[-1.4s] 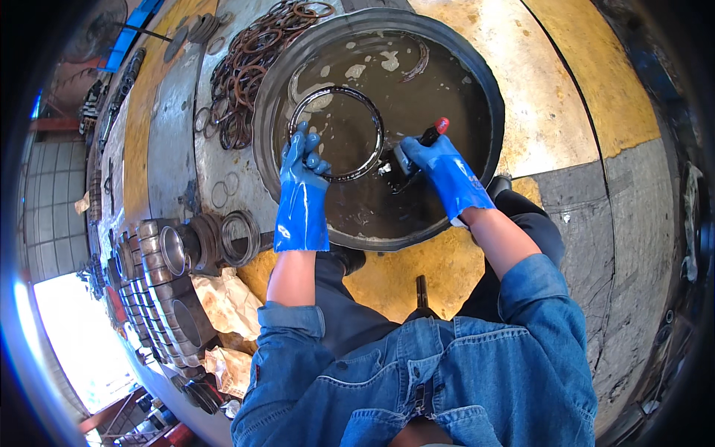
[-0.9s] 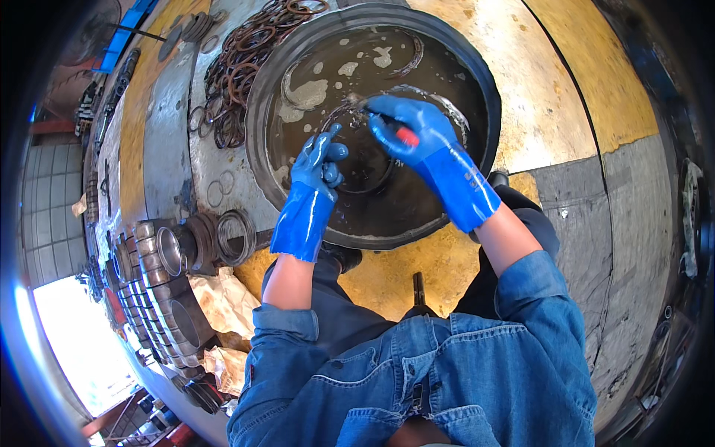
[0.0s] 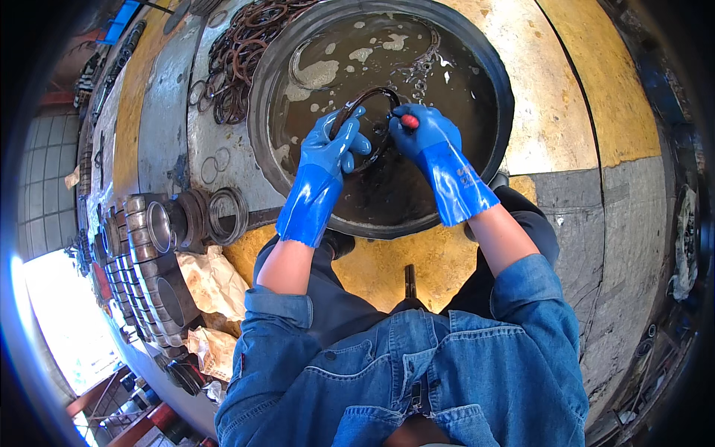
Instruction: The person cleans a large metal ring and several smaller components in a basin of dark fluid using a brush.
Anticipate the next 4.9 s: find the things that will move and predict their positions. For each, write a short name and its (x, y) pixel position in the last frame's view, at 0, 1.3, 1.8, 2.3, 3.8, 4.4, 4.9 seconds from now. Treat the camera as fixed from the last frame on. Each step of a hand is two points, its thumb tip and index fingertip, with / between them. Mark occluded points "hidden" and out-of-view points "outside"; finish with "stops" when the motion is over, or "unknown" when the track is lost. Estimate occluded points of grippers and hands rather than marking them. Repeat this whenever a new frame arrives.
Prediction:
large dark metal ring: (363, 130) (333, 106) (355, 102) (367, 135) (347, 131) (360, 128) (334, 122)
black brush with red-tipped handle: (402, 123) (417, 126) (427, 116) (407, 139) (387, 126) (386, 150) (408, 126)
left hand: (355, 123)/(357, 113) (293, 109)/(304, 98) (323, 121)/(309, 105) (353, 140)/(352, 116) (340, 121)/(338, 111) (349, 124)/(348, 112) (318, 114)/(317, 106)
right hand: (397, 124)/(398, 117) (397, 127)/(399, 132) (402, 119)/(410, 128) (402, 139)/(401, 129) (388, 128)/(375, 112) (376, 143)/(372, 150) (402, 130)/(403, 123)

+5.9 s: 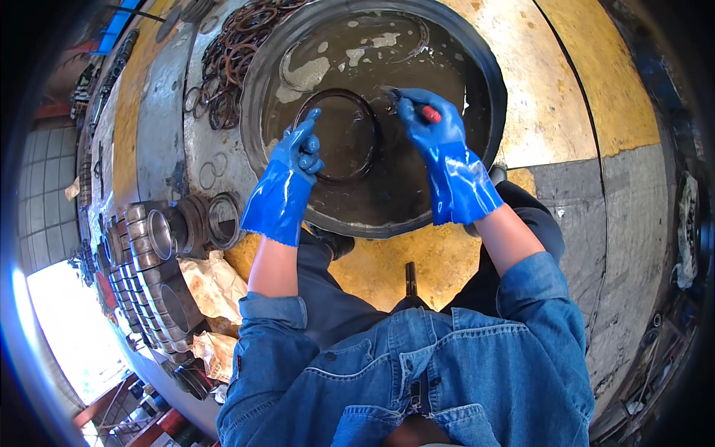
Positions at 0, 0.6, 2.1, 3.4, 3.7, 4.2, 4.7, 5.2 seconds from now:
large dark metal ring: (335, 135) (326, 121) (364, 160) (370, 137) (358, 139) (334, 141) (347, 124) (345, 125)
black brush with red-tipped handle: (411, 105) (395, 131) (385, 135) (383, 134) (385, 166) (411, 114) (418, 123) (380, 147)
left hand: (310, 122)/(317, 114) (301, 116)/(307, 103) (354, 152)/(361, 142) (335, 133)/(351, 132) (336, 136)/(343, 131) (313, 123)/(320, 121) (304, 114)/(321, 117) (311, 115)/(326, 121)
right hand: (402, 107)/(398, 99) (387, 127)/(382, 134) (368, 131)/(363, 131) (365, 137)/(361, 138) (379, 172)/(382, 173) (412, 111)/(411, 110) (410, 131)/(401, 121) (371, 149)/(373, 154)

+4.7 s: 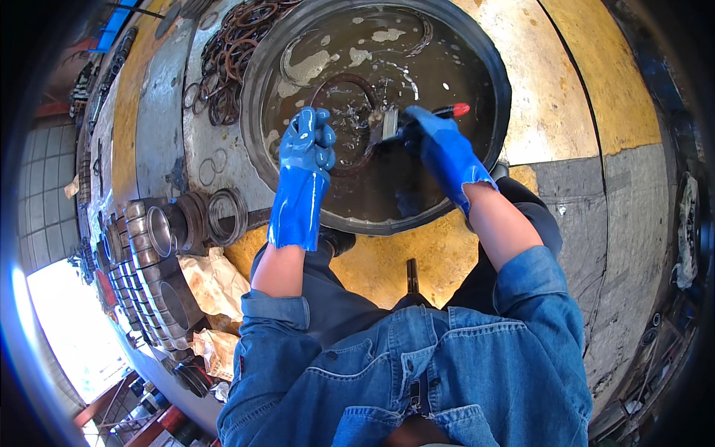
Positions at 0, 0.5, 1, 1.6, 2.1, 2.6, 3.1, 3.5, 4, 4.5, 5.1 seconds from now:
large dark metal ring: (342, 123) (340, 124) (348, 138) (353, 128) (346, 135) (327, 119) (324, 98) (338, 120) (324, 128) (330, 122) (339, 121)
black brush with red-tipped handle: (413, 121) (376, 145) (372, 131) (373, 146) (374, 137) (374, 145) (391, 117) (407, 132) (421, 116) (385, 119) (376, 138)
left hand: (299, 114)/(316, 117) (306, 115)/(320, 121) (322, 118)/(333, 126) (329, 121)/(338, 127) (326, 120)/(333, 124) (303, 115)/(304, 115) (271, 118)/(287, 113) (334, 124)/(304, 93) (309, 116)/(310, 112) (317, 116)/(318, 110) (324, 119)/(324, 111)
right hand: (406, 129)/(397, 119) (366, 147)/(369, 152) (373, 125)/(364, 112) (364, 152)/(367, 150) (377, 127)/(364, 105) (368, 140)/(362, 143) (377, 118)/(371, 120) (386, 140)/(386, 127) (406, 118)/(411, 119) (375, 121)/(376, 121) (364, 139)/(368, 139)

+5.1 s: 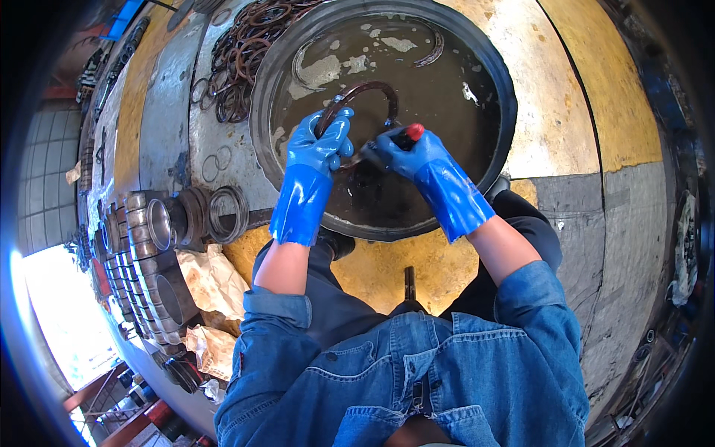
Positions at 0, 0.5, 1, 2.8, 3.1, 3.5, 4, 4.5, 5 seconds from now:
large dark metal ring: (357, 123) (350, 113) (345, 117) outside hidden hidden hidden hidden hidden
black brush with red-tipped handle: (391, 143) (409, 110) (440, 100) hidden (471, 91) (453, 100) (435, 111) (434, 116) (423, 122)
left hand: (342, 120)/(343, 112) (341, 130)/(340, 115) (320, 119)/(322, 105) (279, 51)/(294, 48) (329, 145)/(310, 123) (330, 171)/(314, 149) (338, 156)/(329, 143) (336, 147)/(329, 151) (345, 152)/(332, 151)
right hand: (380, 143)/(382, 144) (407, 103)/(399, 101) (448, 83)/(442, 85) unknown

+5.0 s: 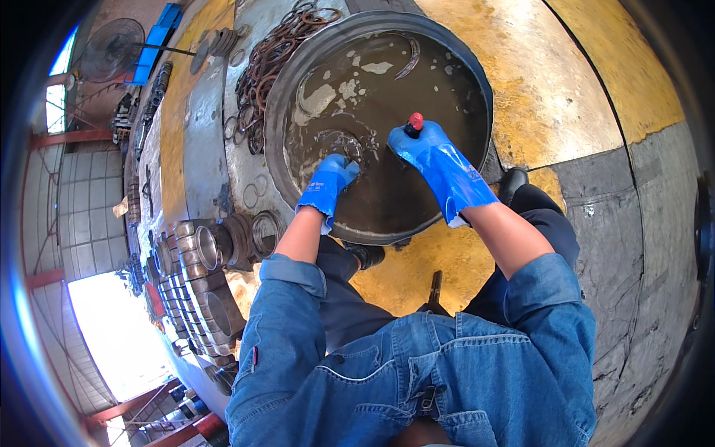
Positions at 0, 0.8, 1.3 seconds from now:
thin brown metal ring: (338, 151) (331, 157) (325, 161)
left hand: (358, 168)/(348, 169) (318, 160)/(311, 151) (311, 155)/(310, 153)

